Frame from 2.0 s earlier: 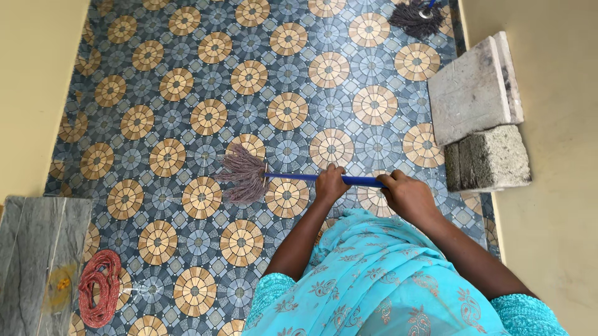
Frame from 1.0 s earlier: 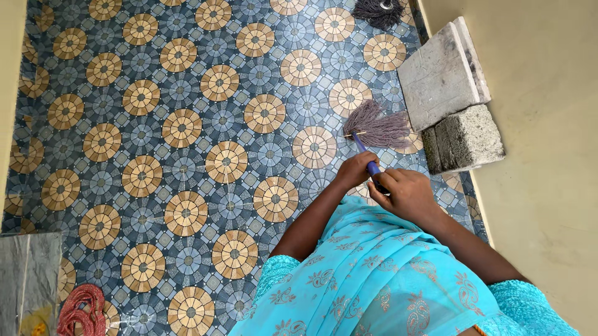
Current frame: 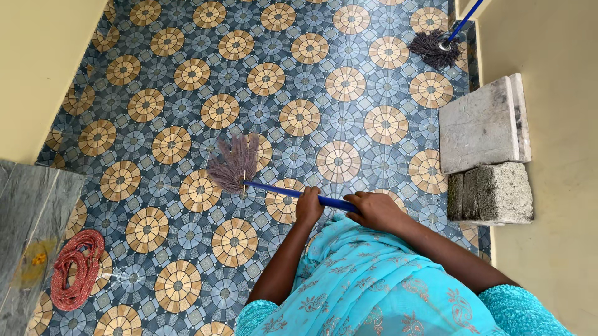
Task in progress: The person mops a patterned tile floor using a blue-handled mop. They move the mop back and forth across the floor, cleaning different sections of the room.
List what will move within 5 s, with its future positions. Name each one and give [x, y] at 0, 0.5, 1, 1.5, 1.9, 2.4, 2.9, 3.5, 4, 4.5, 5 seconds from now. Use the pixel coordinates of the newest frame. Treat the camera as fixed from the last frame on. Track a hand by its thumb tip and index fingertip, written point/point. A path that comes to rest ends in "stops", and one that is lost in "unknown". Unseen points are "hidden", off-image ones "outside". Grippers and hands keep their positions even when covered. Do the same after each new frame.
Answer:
blue-handled string mop: [273, 189] [272, 179] [345, 140] [411, 151] [420, 138] [380, 111] [298, 142] [272, 189] [286, 154] [344, 103] [424, 94]
left hand: [320, 202]/[319, 193] [327, 195]/[322, 182] [381, 185]/[386, 174] [418, 193]/[428, 188] [422, 175]/[426, 168] [380, 150]/[385, 141] [330, 166]/[326, 156] [322, 184]/[309, 177] [344, 155]/[334, 146] [386, 136]/[387, 125] [421, 137]/[427, 127]
right hand: [348, 215]/[345, 199] [355, 204]/[353, 189] [402, 207]/[409, 193] [419, 211]/[430, 207] [412, 182]/[422, 181] [378, 165]/[385, 159] [360, 175]/[354, 165] [360, 163]/[348, 157] [380, 135]/[373, 127] [422, 136]/[423, 126] [415, 140]/[419, 133]

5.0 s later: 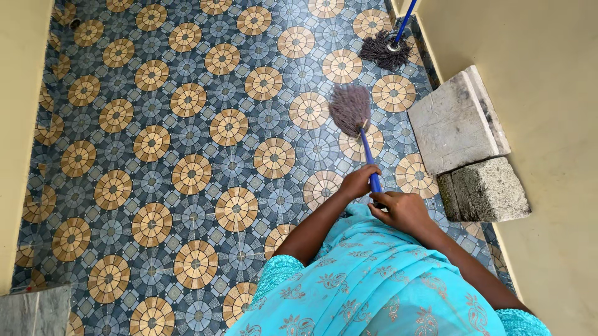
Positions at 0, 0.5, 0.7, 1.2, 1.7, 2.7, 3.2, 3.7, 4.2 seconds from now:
blue-handled string mop: [367, 149] [342, 157] [318, 161] [248, 205] [225, 260] [327, 137] [382, 135] [332, 149] [248, 202]
left hand: [376, 183]/[379, 173] [348, 184]/[350, 176] [326, 187]/[329, 179] [281, 219]/[279, 206] [280, 237]/[266, 233] [358, 157]/[363, 151] [391, 169]/[392, 160] [337, 180]/[340, 168] [283, 216]/[279, 205]
right hand: [371, 207]/[373, 197] [338, 206]/[342, 199] [325, 214]/[328, 206] [309, 231]/[299, 219] [307, 228]/[294, 219] [387, 177]/[394, 164] [388, 182]/[392, 171] [337, 197]/[339, 190] [308, 228]/[298, 220]

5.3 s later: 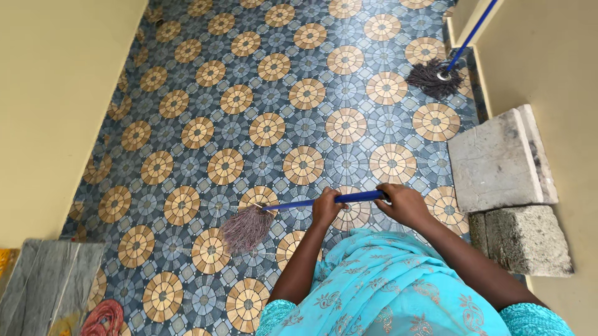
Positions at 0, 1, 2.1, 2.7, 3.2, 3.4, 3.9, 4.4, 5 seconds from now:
blue-handled string mop: [290, 205] [437, 162] [261, 206] [255, 238] [315, 161] [356, 143] [423, 141] [361, 153] [261, 210]
left hand: [348, 207]/[340, 197] [425, 192]/[431, 187] [305, 212]/[299, 204] [314, 223]/[299, 215] [369, 184]/[363, 173] [395, 179]/[395, 168] [425, 179]/[431, 172] [369, 182]/[370, 172] [299, 216]/[296, 207]
right hand: [376, 203]/[379, 189] [410, 208]/[422, 207] [331, 221]/[322, 207] [331, 210]/[333, 199] [396, 191]/[404, 180] [418, 197]/[430, 187] [417, 200]/[425, 193] [364, 202]/[371, 195] [331, 225]/[321, 215]

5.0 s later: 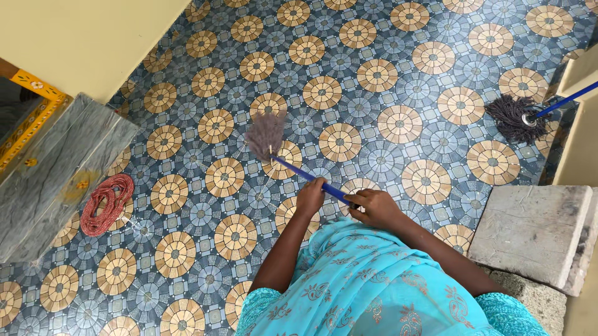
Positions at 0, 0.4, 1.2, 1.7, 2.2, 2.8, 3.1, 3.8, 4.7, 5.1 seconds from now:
blue-handled string mop: [293, 169] [271, 203] [380, 150] [478, 182] [449, 167] [316, 154] [275, 182] [315, 161] [470, 160] [449, 155]
left hand: [324, 189]/[325, 181] [329, 205]/[320, 190] [419, 200]/[424, 185] [451, 226]/[467, 220] [427, 201]/[440, 193] [341, 187]/[342, 176] [323, 197]/[319, 188] [369, 187]/[366, 176] [453, 202]/[465, 198] [438, 192]/[446, 185]
right hand: [350, 211]/[345, 198] [362, 201]/[356, 190] [451, 229]/[460, 218] [439, 245]/[454, 247] [414, 215]/[419, 207] [361, 210]/[357, 193] [356, 205]/[350, 190] [403, 194]/[404, 184] [446, 216]/[454, 210] [425, 202]/[429, 198]

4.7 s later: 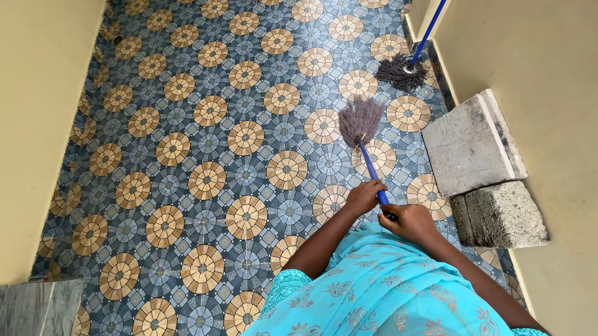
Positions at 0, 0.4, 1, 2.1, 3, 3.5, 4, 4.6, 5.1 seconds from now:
blue-handled string mop: [368, 161] [351, 166] [270, 198] [244, 229] [366, 161] [330, 176] [254, 222] [238, 265] [275, 213]
left hand: [379, 198]/[385, 190] [364, 197]/[365, 188] [301, 214]/[301, 206] [294, 226]/[286, 217] [374, 195]/[380, 186] [336, 205]/[341, 196] [291, 232]/[287, 223] [291, 238]/[283, 233] [331, 204]/[322, 196]
right hand: [380, 217]/[383, 208] [359, 217]/[360, 211] [317, 237]/[310, 224] [324, 229]/[315, 219] [375, 221]/[375, 214] [335, 229]/[337, 220] [310, 247]/[306, 237] [311, 227]/[305, 218] [349, 194]/[349, 185]

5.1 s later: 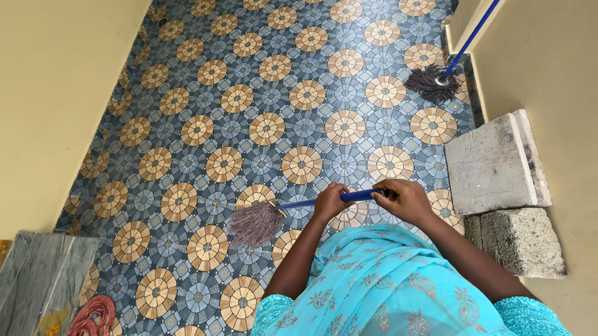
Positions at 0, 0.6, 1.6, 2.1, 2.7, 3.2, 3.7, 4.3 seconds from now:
blue-handled string mop: [297, 204] [382, 167] [375, 186] [390, 181] [383, 179] [384, 174] [328, 184] [269, 253]
left hand: [354, 205]/[346, 195] [401, 192]/[403, 184] [402, 231]/[392, 228] [412, 239]/[400, 234] [404, 217]/[393, 215] [408, 199]/[399, 199] [357, 197]/[349, 201] [312, 237]/[303, 232]
right hand: [374, 197]/[375, 188] [394, 200]/[398, 188] [378, 249]/[389, 256] [387, 271]/[397, 279] [385, 228]/[396, 233] [410, 211]/[417, 212] [376, 218]/[385, 214] [327, 224]/[339, 230]

